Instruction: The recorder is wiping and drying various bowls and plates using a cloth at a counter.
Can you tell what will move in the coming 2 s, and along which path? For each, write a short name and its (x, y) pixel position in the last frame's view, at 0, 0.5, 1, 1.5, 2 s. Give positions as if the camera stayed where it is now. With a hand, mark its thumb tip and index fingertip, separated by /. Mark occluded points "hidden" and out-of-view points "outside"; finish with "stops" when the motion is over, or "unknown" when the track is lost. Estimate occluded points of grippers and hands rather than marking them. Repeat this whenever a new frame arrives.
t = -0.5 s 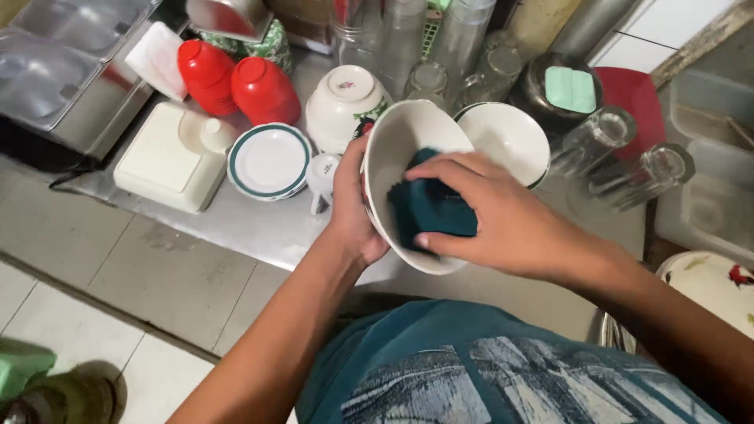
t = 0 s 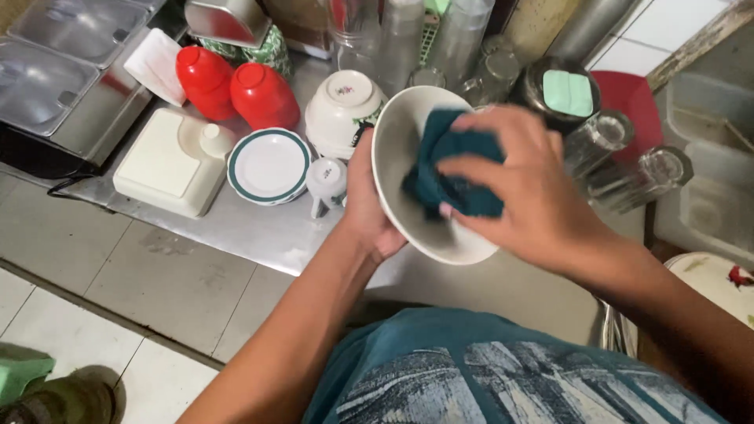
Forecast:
white bowl with rooster pattern: (434, 174) (434, 184) (434, 176) (430, 157) (439, 157)
dark teal cloth: (454, 168) (444, 190) (443, 186) (439, 194) (453, 180)
left hand: (378, 124)/(435, 122) (374, 130)/(426, 129) (394, 116)/(436, 126) (368, 111)/(423, 108) (384, 103)/(434, 99)
right hand: (448, 215)/(445, 170) (447, 213)/(424, 157) (418, 198)/(426, 174) (437, 218)/(434, 167) (463, 216)/(449, 159)

